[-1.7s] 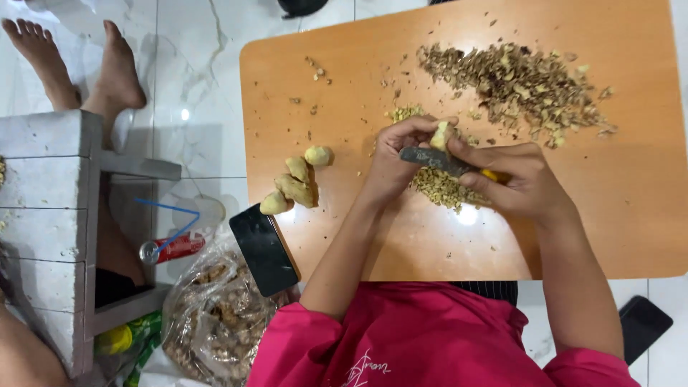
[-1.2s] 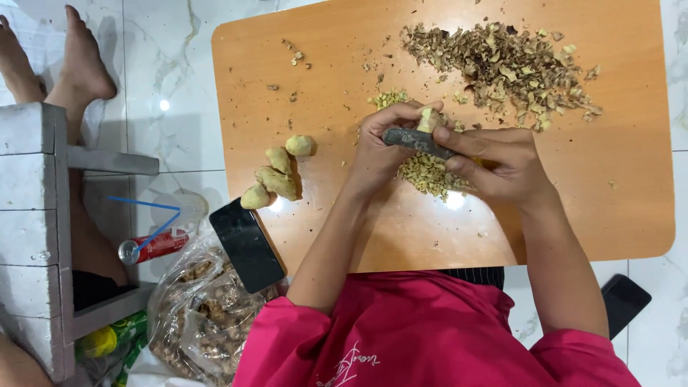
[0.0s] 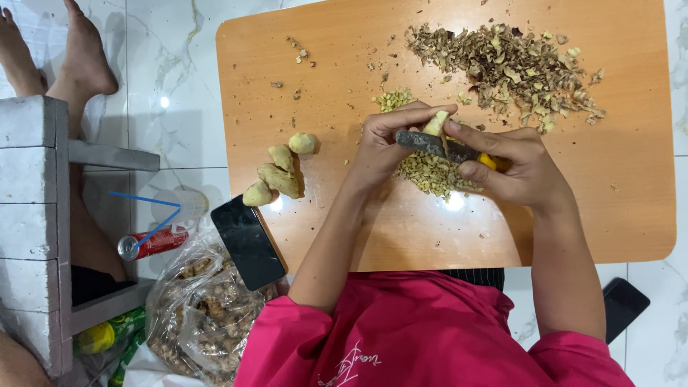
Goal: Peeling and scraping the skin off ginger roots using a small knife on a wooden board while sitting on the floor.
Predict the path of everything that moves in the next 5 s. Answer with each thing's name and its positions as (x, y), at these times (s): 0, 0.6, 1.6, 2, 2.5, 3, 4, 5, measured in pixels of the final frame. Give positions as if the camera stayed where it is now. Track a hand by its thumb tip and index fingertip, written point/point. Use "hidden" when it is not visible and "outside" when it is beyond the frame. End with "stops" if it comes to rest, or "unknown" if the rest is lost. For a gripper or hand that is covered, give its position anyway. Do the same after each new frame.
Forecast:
small knife with yellow handle: (456, 152) (457, 144) (459, 145) (460, 150) (459, 140) (467, 138) (598, 104) outside
partly peeled ginger piece: (435, 126) (440, 120) (442, 123) (442, 130) (446, 123) (453, 124) (444, 120) (443, 114)
left hand: (432, 133)/(438, 111) (437, 140)/(445, 105) (435, 140)/(446, 110) (438, 148)/(442, 117) (444, 148)/(448, 128) (456, 151)/(461, 119) (429, 127)/(454, 99) (442, 122)/(453, 88)
right hand: (460, 177)/(454, 135) (459, 160)/(448, 130) (459, 161)/(448, 131) (465, 178)/(458, 135) (466, 160)/(464, 129) (470, 156)/(462, 120) (584, 141)/(575, 104) (557, 369)/(590, 247)

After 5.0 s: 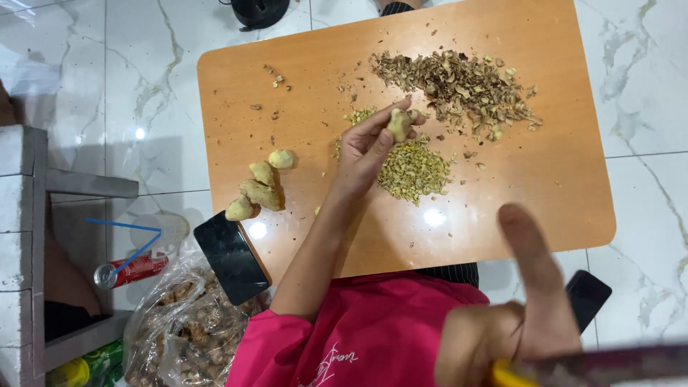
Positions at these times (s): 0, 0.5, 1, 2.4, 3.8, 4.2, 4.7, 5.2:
small knife with yellow handle: (586, 369) (506, 341) (539, 348) (406, 147) (477, 101) (471, 100) (426, 141) (418, 160)
partly peeled ginger piece: (400, 124) (394, 123) (396, 123) (390, 127) (393, 115) (387, 116) (383, 111) (384, 109)
left hand: (399, 130)/(407, 102) (390, 136)/(397, 102) (387, 137)/(394, 101) (391, 145)/(390, 110) (380, 123)/(383, 95) (376, 126)/(375, 98) (379, 125)/(371, 88) (376, 115)/(368, 84)
right hand: (489, 313)/(513, 219) (466, 351)/(463, 248) (490, 326)/(491, 205) (408, 159)/(401, 122) (488, 91)/(496, 64) (475, 94)/(487, 68) (432, 141)/(415, 88) (418, 155)/(402, 103)

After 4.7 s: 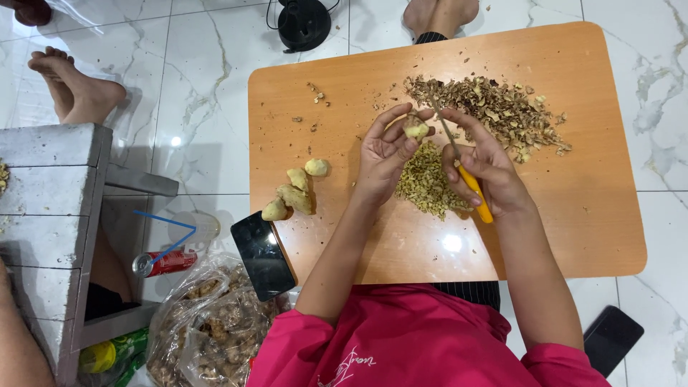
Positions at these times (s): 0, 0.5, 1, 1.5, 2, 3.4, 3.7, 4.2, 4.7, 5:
small knife with yellow handle: (455, 156) (446, 172) (439, 159) (437, 157) (434, 152) (431, 146) (438, 133) (515, 118) (529, 120) (530, 122)
partly peeled ginger piece: (416, 127) (416, 126) (419, 128) (419, 129) (415, 129) (419, 134) (426, 139) (427, 139) (412, 128) (412, 122)
left hand: (412, 139)/(406, 106) (409, 130)/(403, 103) (418, 141)/(413, 115) (421, 142)/(414, 117) (418, 139)/(406, 117) (423, 146)/(408, 132) (428, 150)/(416, 133) (417, 143)/(419, 116) (401, 127)/(413, 101) (401, 128)/(407, 92)
right hand: (461, 155)/(447, 109) (447, 167)/(434, 120) (443, 167)/(432, 122) (441, 166)/(432, 124) (439, 161)/(435, 126) (437, 157)/(432, 131) (443, 150)/(439, 133) (525, 110)/(529, 93) (547, 115)/(547, 98) (549, 116)/(538, 103)

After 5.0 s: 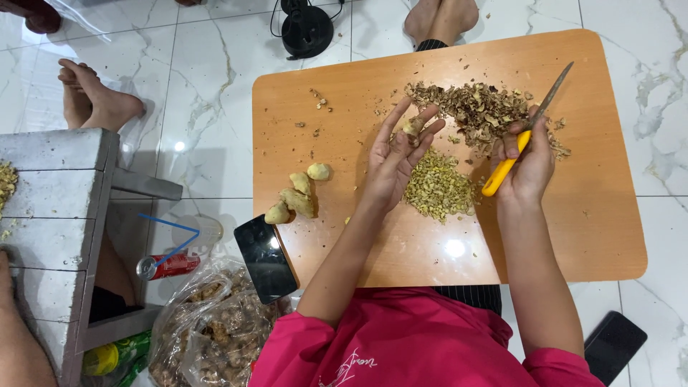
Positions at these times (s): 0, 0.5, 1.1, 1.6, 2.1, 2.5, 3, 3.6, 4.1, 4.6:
small knife with yellow handle: (529, 127) (503, 123) (433, 167) (432, 168) (430, 166) (431, 164) (429, 160) (433, 153) (432, 157) (430, 152)
partly peeled ginger piece: (412, 127) (408, 130) (415, 144) (412, 139) (413, 136) (416, 136) (416, 136) (426, 133) (422, 135) (419, 133)
left hand: (401, 132)/(407, 98) (405, 138)/(406, 107) (417, 156)/(411, 124) (404, 141)/(411, 117) (408, 143)/(413, 112) (413, 147)/(416, 114) (414, 146)/(418, 116) (424, 148)/(426, 116) (429, 160)/(419, 125) (421, 148)/(413, 119)
right hand: (547, 121)/(537, 108) (514, 115)/(512, 88) (441, 179)/(431, 132) (439, 177)/(427, 143) (431, 176)/(424, 148) (431, 173)/(428, 146) (432, 168)/(427, 148) (438, 168)/(435, 154) (439, 167)/(434, 145) (434, 168)/(428, 140)

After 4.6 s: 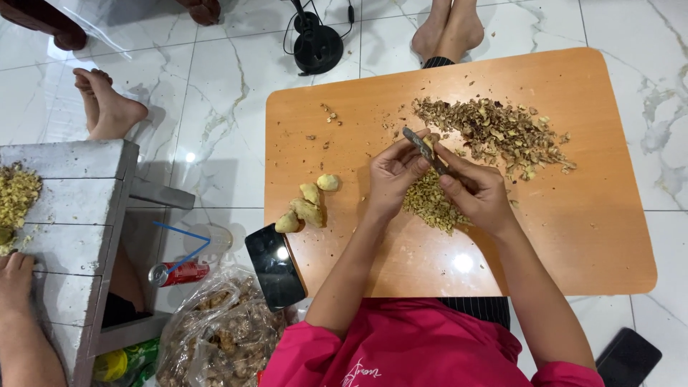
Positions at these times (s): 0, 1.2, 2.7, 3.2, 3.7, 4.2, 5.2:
partly peeled ginger piece: (428, 147) (433, 163) (436, 162) (435, 158) (435, 158) (437, 157) (435, 150)
left hand: (430, 162)/(423, 133) (436, 173)/(432, 149) (426, 166)/(436, 156) (427, 162)/(437, 152) (427, 160)/(439, 149) (426, 159)/(437, 144) (433, 161)/(411, 123)
right hand: (442, 181)/(437, 154) (442, 184)/(442, 157) (445, 173)/(447, 151) (448, 170)/(448, 152) (447, 174)/(446, 148) (449, 167)/(448, 143) (447, 166)/(449, 136)

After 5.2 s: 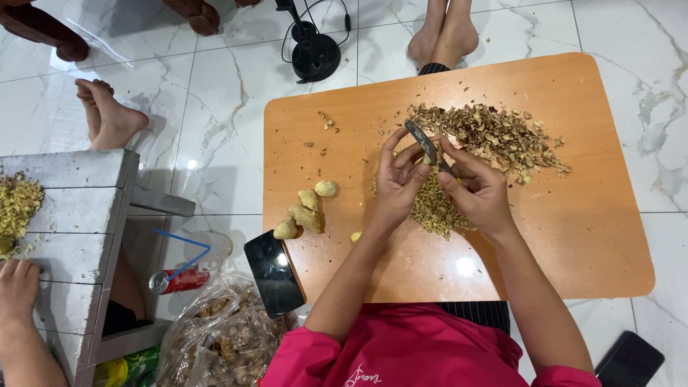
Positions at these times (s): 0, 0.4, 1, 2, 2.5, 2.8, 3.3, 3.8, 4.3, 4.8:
small knife with yellow handle: (441, 161) (442, 161) (443, 156) (464, 164) (501, 149) (461, 181) (436, 184) stops
partly peeled ginger piece: (430, 157) (432, 157) (433, 158) (436, 156) (426, 153) (424, 155) (417, 152) (416, 154) (418, 155) (422, 157)
left hand: (427, 168)/(406, 130) (429, 171)/(404, 132) (429, 168)/(407, 130) (422, 164)/(404, 127) (413, 157)/(418, 140) (416, 161)/(410, 136) (404, 153)/(407, 137) (404, 156)/(408, 139) (406, 156)/(411, 140) (412, 158)/(418, 144)
right hand: (442, 173)/(443, 142) (442, 174)/(443, 150) (445, 169)/(447, 144) (467, 154)/(450, 140) (514, 136)/(487, 115) (464, 172)/(449, 139) (437, 191)/(432, 151) (434, 192)/(428, 153) (434, 187)/(430, 154) (435, 185)/(433, 158)

